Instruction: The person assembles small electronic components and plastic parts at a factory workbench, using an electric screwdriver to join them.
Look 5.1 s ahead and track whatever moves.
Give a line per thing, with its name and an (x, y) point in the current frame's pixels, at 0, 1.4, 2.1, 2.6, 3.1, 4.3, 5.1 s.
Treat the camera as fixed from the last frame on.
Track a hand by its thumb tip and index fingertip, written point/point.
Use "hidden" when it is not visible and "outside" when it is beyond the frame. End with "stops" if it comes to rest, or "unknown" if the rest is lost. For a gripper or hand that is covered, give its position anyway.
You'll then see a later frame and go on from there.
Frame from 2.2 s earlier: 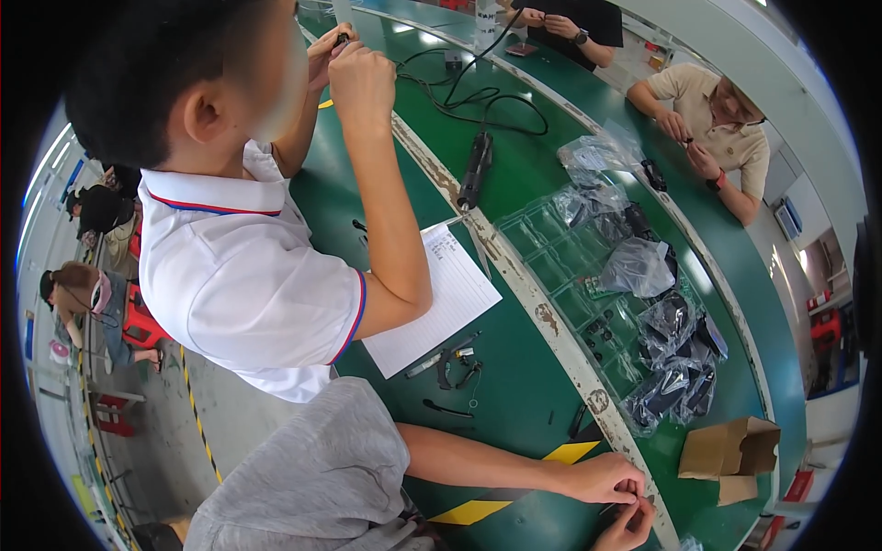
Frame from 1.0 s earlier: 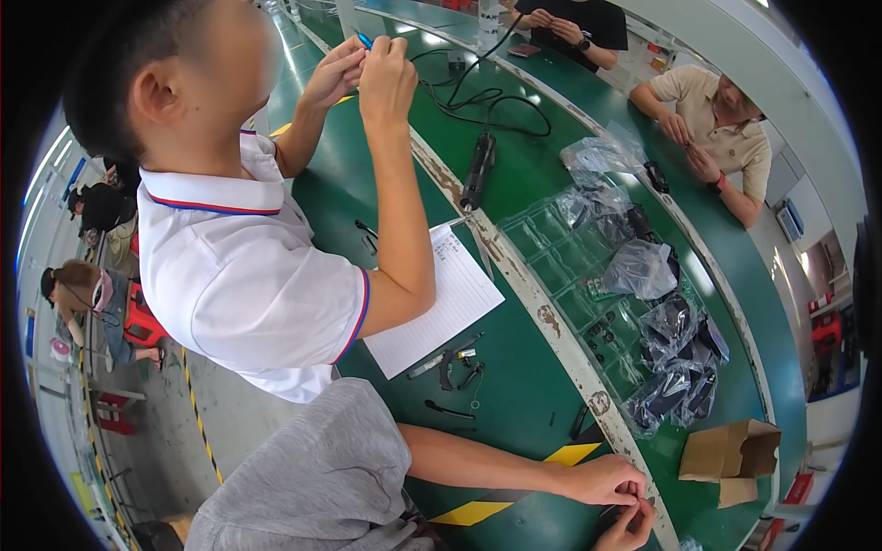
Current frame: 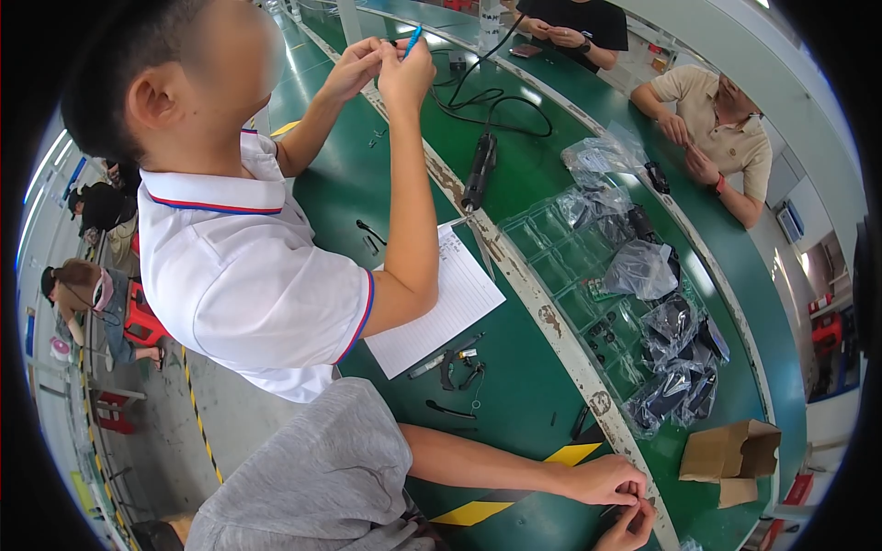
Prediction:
black earpiece housing with stem and thin wire: (641, 499) (640, 499) (638, 500) (630, 502) (629, 504) (622, 496) (626, 494)
right hand: (638, 502)/(641, 498) (637, 502)/(640, 500) (636, 504)/(640, 501) (630, 509)/(631, 508) (626, 508)/(630, 507) (641, 522)/(644, 521) (602, 539)/(607, 535)

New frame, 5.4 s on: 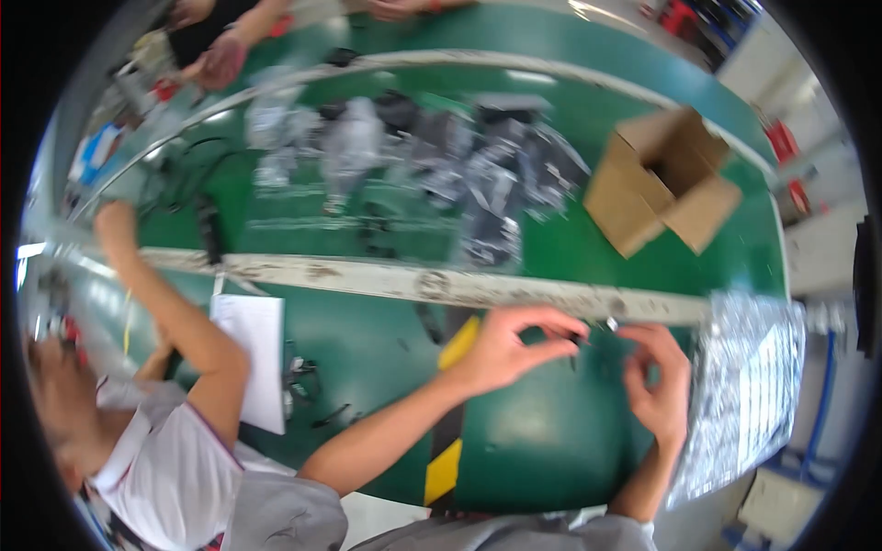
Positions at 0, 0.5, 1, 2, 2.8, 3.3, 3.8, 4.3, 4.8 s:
black headset assembly with circuit board and battery: (303, 380) (303, 380) (303, 380) (303, 380) (303, 380) (303, 380) (303, 380) (303, 384) (319, 389)
left hand: (564, 352)/(576, 328) (576, 348)/(586, 327) (580, 345)/(586, 323) (581, 340)/(586, 318) (580, 336)/(589, 315) (585, 339)/(592, 319) (596, 347)/(592, 338) (613, 336)/(607, 324) (595, 340)/(595, 329)
right hand: (626, 366)/(617, 340) (586, 359)/(593, 328) (601, 350)/(602, 337) (613, 359)/(613, 354) (597, 377)/(601, 373) (595, 386)/(604, 378) (523, 364)/(517, 359) (333, 359)/(311, 354) (363, 367)/(343, 361)

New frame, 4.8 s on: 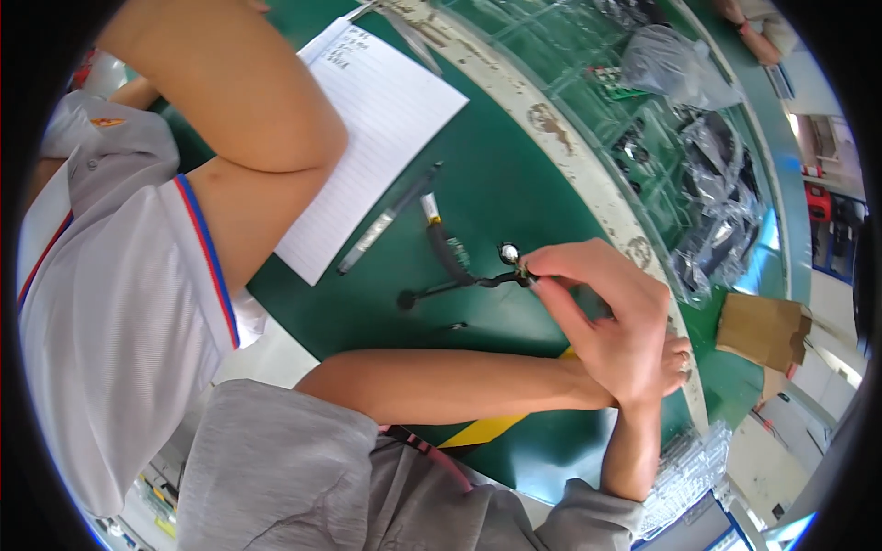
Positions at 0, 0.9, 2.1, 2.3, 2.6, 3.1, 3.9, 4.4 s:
black headset assembly with circuit board and battery: (475, 273) (780, 460) (792, 473) (796, 471) (799, 461) (798, 459) (796, 453) (792, 451)
left hand: (658, 388)/(666, 381) (767, 387)/(755, 388) (757, 434)/(782, 425) (762, 427)/(784, 420) (765, 419)/(784, 408) (764, 422)/(784, 407) (759, 420)/(781, 404) (758, 413)/(780, 415)
right hand: (546, 284)/(542, 265) (761, 454)/(778, 454) (757, 456)/(790, 439) (758, 459)/(795, 440) (768, 449)/(795, 425) (766, 440)/(798, 418) (766, 430)/(796, 409) (753, 429)/(785, 421)

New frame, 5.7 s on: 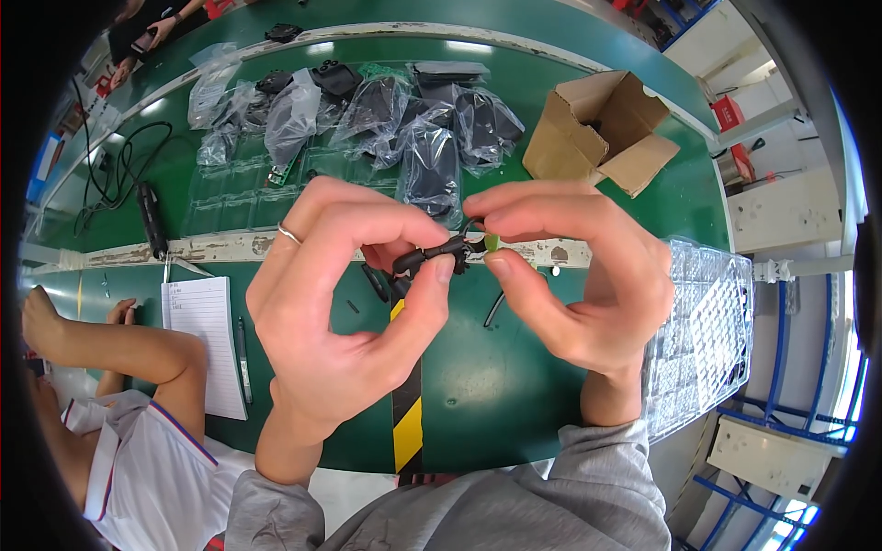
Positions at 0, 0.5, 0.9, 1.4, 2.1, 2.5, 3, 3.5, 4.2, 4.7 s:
black earpiece housing with stem and thin wire: (495, 309) (495, 309) (495, 309) (495, 309) (495, 309) (495, 309) (495, 309) (495, 309) (495, 309) (513, 291)
black headset assembly with circuit board and battery: (448, 252) (449, 250) (428, 246) (422, 231) (459, 249) (462, 247) (462, 252) (384, 303) (391, 342) (358, 362)
left hand: (425, 264)/(423, 233) (426, 262)/(419, 230) (408, 255)/(397, 224) (391, 248)/(374, 212) (423, 259)/(416, 234) (422, 259)/(420, 233) (424, 259)/(429, 232) (370, 304)/(369, 288) (382, 346)/(380, 336) (507, 287)/(507, 267)
right hand: (501, 248)/(504, 217) (491, 250)/(497, 216) (461, 283)/(427, 191) (477, 235)/(462, 198) (468, 266)/(471, 226) (469, 260)/(473, 227) (468, 267)/(474, 232) (402, 307)/(401, 290) (456, 331)/(450, 323) (563, 275)/(558, 270)

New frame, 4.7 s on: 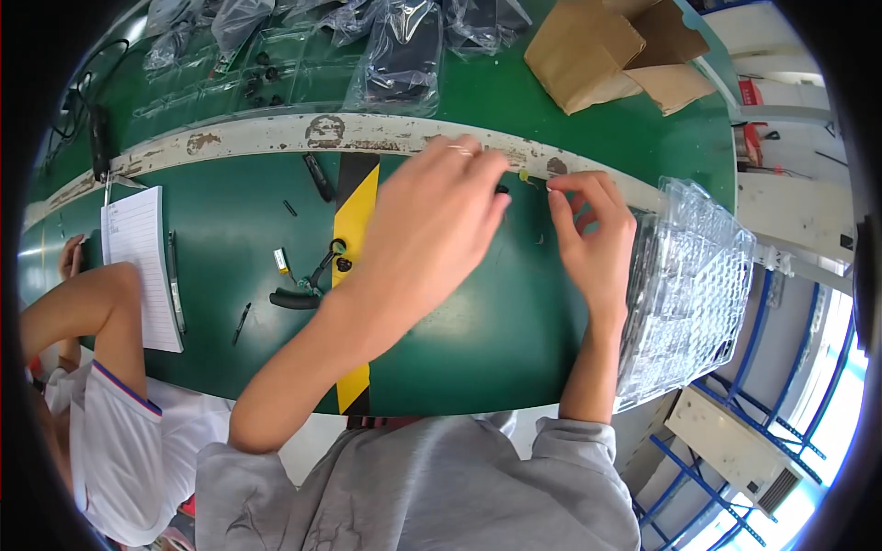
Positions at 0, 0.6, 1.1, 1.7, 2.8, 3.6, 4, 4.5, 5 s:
black earpiece housing with stem and thin wire: (502, 191) (463, 204) (453, 221) (447, 224) (471, 258) (469, 261) (470, 261) (459, 240) (448, 220)
small yellow-green disc with thin wire: (524, 176) (515, 200) (507, 220) (529, 194) (543, 197) stops
left hand: (491, 196)/(493, 170) (468, 216)/(469, 190) (452, 231)/(460, 195) (452, 239)/(454, 195) (465, 271)/(488, 227) (462, 281)/(489, 228) (462, 279)/(488, 230) (447, 255)/(475, 204) (439, 240)/(455, 192)
right hand: (562, 194)/(558, 186) (543, 176)/(549, 167) (532, 211)/(510, 216) (548, 203)/(541, 192) (518, 263)/(512, 251) (499, 261)/(503, 246) (499, 265)/(504, 251) (483, 264)/(480, 239) (467, 252)/(476, 220)

